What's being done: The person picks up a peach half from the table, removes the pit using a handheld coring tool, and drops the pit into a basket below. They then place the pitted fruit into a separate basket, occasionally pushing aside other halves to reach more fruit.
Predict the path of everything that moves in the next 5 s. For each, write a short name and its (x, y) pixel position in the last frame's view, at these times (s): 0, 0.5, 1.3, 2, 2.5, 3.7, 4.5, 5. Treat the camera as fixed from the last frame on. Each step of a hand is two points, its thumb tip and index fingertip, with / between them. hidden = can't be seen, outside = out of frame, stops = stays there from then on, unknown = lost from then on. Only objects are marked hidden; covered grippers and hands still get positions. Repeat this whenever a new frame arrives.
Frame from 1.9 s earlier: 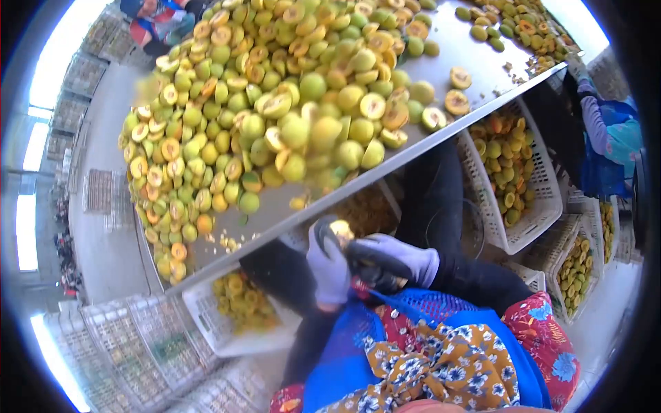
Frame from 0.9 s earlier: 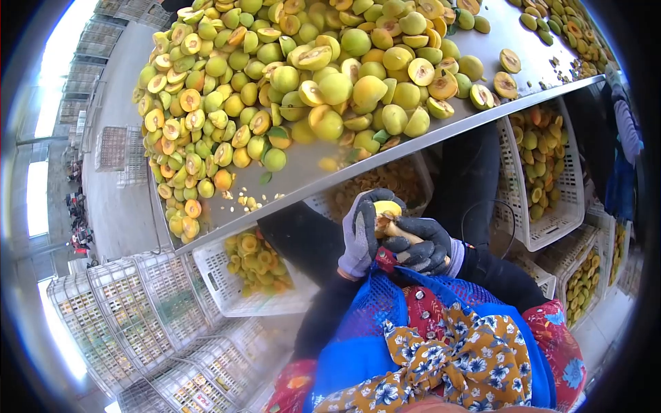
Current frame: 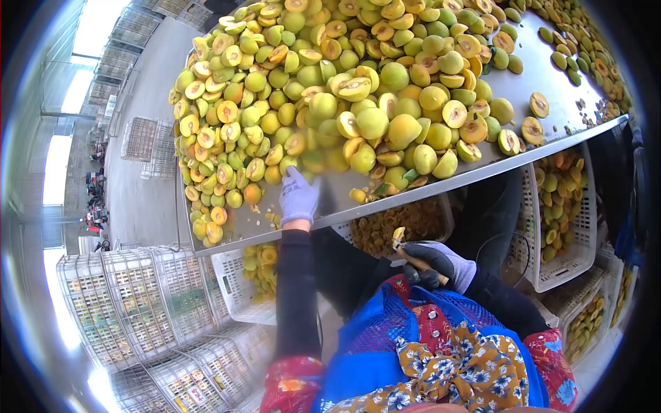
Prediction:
wooden-handled coring tool: (418, 262) (397, 238) (416, 265) (425, 262) (439, 246) (406, 256) (404, 261) (425, 279)
yellow-green peach half: (288, 166) (370, 224) (398, 239) (274, 229) hidden hidden hidden hidden
yellow-green peach half: (360, 158) (360, 158) (360, 158) (360, 158) (369, 187) (394, 240) (396, 249) (410, 250)
left hand: (312, 176)/(295, 174) (339, 209)/(369, 204) (386, 227)/(397, 227) (281, 228)/(266, 222) (362, 193)/(361, 181) (375, 223)/(396, 224) (376, 231)/(395, 234) (406, 231)/(413, 240)
right hand: (411, 244)/(403, 260) (401, 255)/(404, 246) (413, 245)/(410, 272) (423, 240)/(411, 256) (433, 236)/(426, 246) (403, 263)/(403, 266) (401, 272)/(410, 269) (419, 257)/(420, 284)

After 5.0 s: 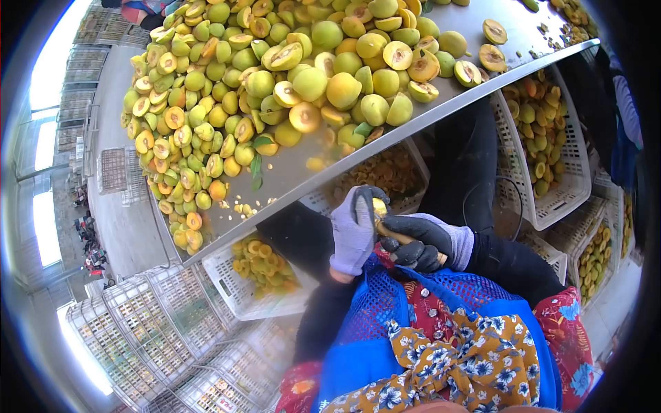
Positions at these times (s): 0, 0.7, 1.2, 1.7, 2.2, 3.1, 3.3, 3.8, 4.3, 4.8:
wooden-handled coring tool: (400, 237) (401, 233) (409, 216) (374, 205) (389, 225) (403, 234) (400, 238) (387, 228) (376, 202) (363, 209)
yellow peach half: (305, 117) (305, 117) (315, 140) (354, 194) (363, 193) (377, 211) (371, 214) hidden hidden hidden
yellow-green peach half: (287, 133) (287, 133) (287, 133) (287, 133) (287, 133) (287, 133) (287, 133) (287, 133) (301, 159) (346, 201)
left hand: (366, 189)/(379, 198) (239, 222)/(232, 221) (316, 135)/(304, 128) (353, 194)/(346, 176) (350, 191)/(352, 182) (368, 198)/(378, 187) (353, 199)/(375, 192) (249, 231)/(231, 229) (280, 156)/(291, 142) (365, 208)/(346, 180)
right hand: (387, 214)/(394, 245) (383, 216)/(379, 230) (397, 196)/(384, 214) (376, 218)/(386, 206) (383, 212)/(379, 234) (393, 218)/(377, 231) (386, 215)/(376, 240) (368, 211)/(366, 228) (386, 232)/(375, 217) (366, 226)/(380, 210)

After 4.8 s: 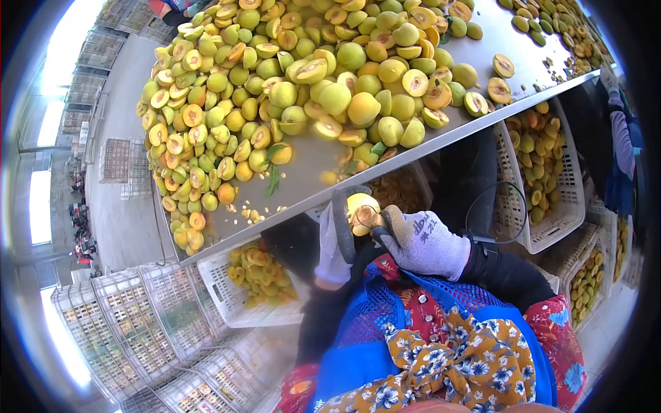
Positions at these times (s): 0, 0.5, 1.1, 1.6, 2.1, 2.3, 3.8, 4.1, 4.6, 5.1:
wooden-handled coring tool: (377, 220) (404, 244) (413, 227) (391, 212) (397, 209) (388, 201) (396, 220) (394, 224) (413, 241) (408, 236)
yellow-green peach half: (362, 212) (376, 213) (366, 204) (279, 242) hidden hidden hidden hidden hidden hidden
yellow peach half: (327, 127) (327, 127) (327, 127) (327, 127) (328, 126) (340, 166) (385, 203) (384, 211) (388, 213) (327, 222)
left hand: (380, 218)/(365, 192) (367, 199)/(372, 196) (362, 199)/(368, 182) (286, 238)/(271, 231) (329, 127)/(317, 126) (336, 161)/(339, 153) (374, 198)/(378, 190) (372, 205)/(378, 200) (370, 205)/(386, 197) (324, 217)/(316, 209)
right hand: (379, 236)/(392, 222) (391, 221)/(390, 252) (410, 203)/(410, 238) (383, 222)/(384, 225) (396, 217)/(397, 219) (391, 222)/(393, 208) (395, 225)/(396, 242) (397, 236)/(403, 232) (401, 218)/(404, 244) (405, 216)/(399, 245)

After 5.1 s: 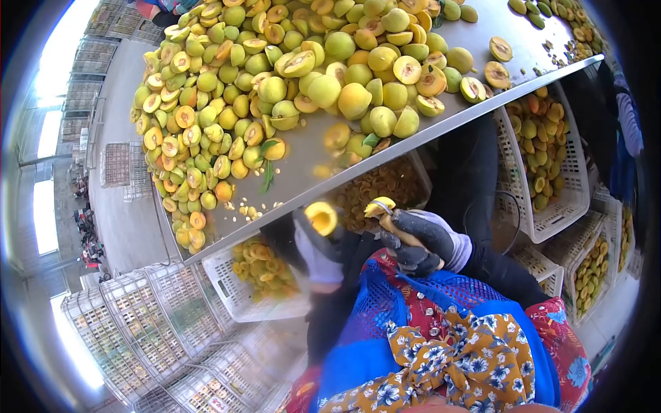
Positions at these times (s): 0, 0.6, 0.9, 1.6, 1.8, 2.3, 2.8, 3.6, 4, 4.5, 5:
wooden-handled coring tool: (401, 233) (408, 236) (386, 201) (375, 215) (394, 234) (402, 225) (389, 206) (379, 188) (401, 189) (375, 217) (378, 223)
yellow peach half: (337, 135) (336, 132) (340, 174) (362, 200) (366, 199) (311, 231) hidden hidden hidden hidden hidden
yellow peach half with leaf: (274, 149) (274, 149) (274, 149) (274, 149) (274, 149) (274, 149) (276, 145) (359, 207) (347, 199) (358, 209) (368, 201)
left hand: (317, 213)/(310, 204) (339, 129)/(323, 122) (333, 162)/(343, 160) (346, 194)/(358, 186) (352, 197)/(362, 185) (301, 223)/(300, 217) (283, 140)/(268, 135) (361, 205)/(351, 177) (317, 196)/(335, 176) (339, 201)/(353, 192) (352, 186)/(372, 187)
right hand: (397, 212)/(391, 243) (398, 218)/(390, 236) (386, 215)/(388, 202) (372, 229)/(382, 222) (383, 213)/(384, 243) (396, 208)/(393, 236) (390, 224)/(385, 199) (369, 208)/(375, 186) (390, 202)/(404, 182) (375, 229)/(383, 219) (369, 217)/(371, 236)

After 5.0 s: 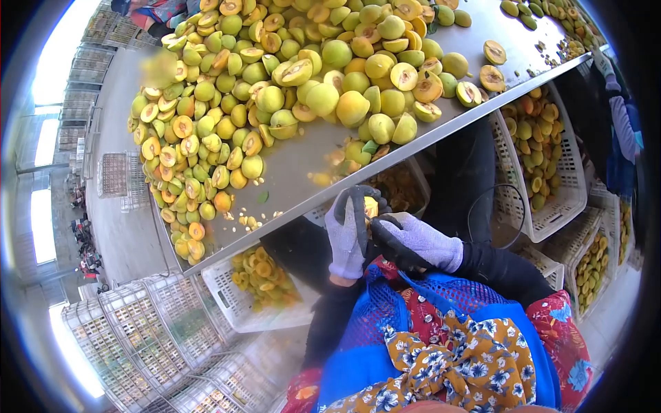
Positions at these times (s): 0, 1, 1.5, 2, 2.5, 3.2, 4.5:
wooden-handled coring tool: (380, 229) (398, 234) (409, 216) (387, 193) (388, 205) (412, 221) (403, 191)
orange-yellow peach half: (352, 108) (352, 108) (352, 105) (365, 189) (370, 189) (385, 194) hidden
yellow-green peach half: (322, 99) (322, 99) (322, 99) (322, 99) (322, 99) (322, 99) (334, 114)
left hand: (354, 193)/(373, 194) (247, 255)/(230, 255) (360, 108)/(338, 81) (334, 173)/(358, 163) (357, 187)/(355, 175) (368, 185)/(381, 180) (321, 94)/(337, 101)
right hand: (371, 224)/(373, 243) (388, 231)/(384, 239) (405, 217)/(405, 228) (397, 215)/(392, 200) (385, 208)/(385, 228) (400, 202)/(405, 227) (404, 200)/(403, 204)

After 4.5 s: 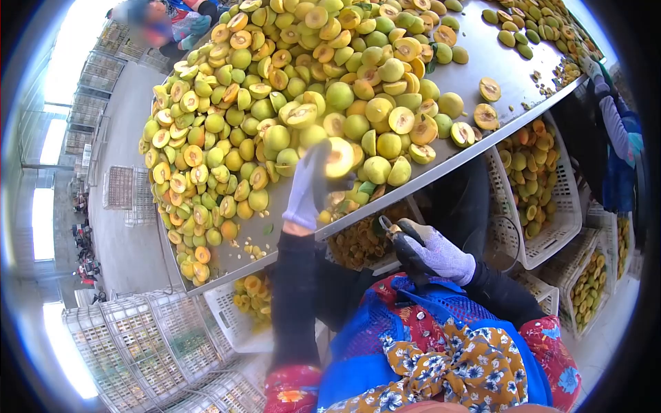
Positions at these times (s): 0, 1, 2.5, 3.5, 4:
wooden-handled coring tool: (395, 232) (391, 256) (374, 248) (378, 231) (374, 254)
yellow-green peach half: (336, 157) (369, 235) hidden hidden hidden
orange-yellow peach half: hidden (331, 154) (326, 214) (354, 250) (355, 253)
left hand: (324, 143)/(338, 147) (358, 218)/(380, 219) (315, 209)/(324, 195) (346, 239)/(348, 230) (349, 245)/(349, 232)
right hand: (395, 241)/(395, 243) (381, 237)/(384, 262) (375, 255)/(374, 258) (365, 250)/(366, 237) (374, 266)/(387, 255)

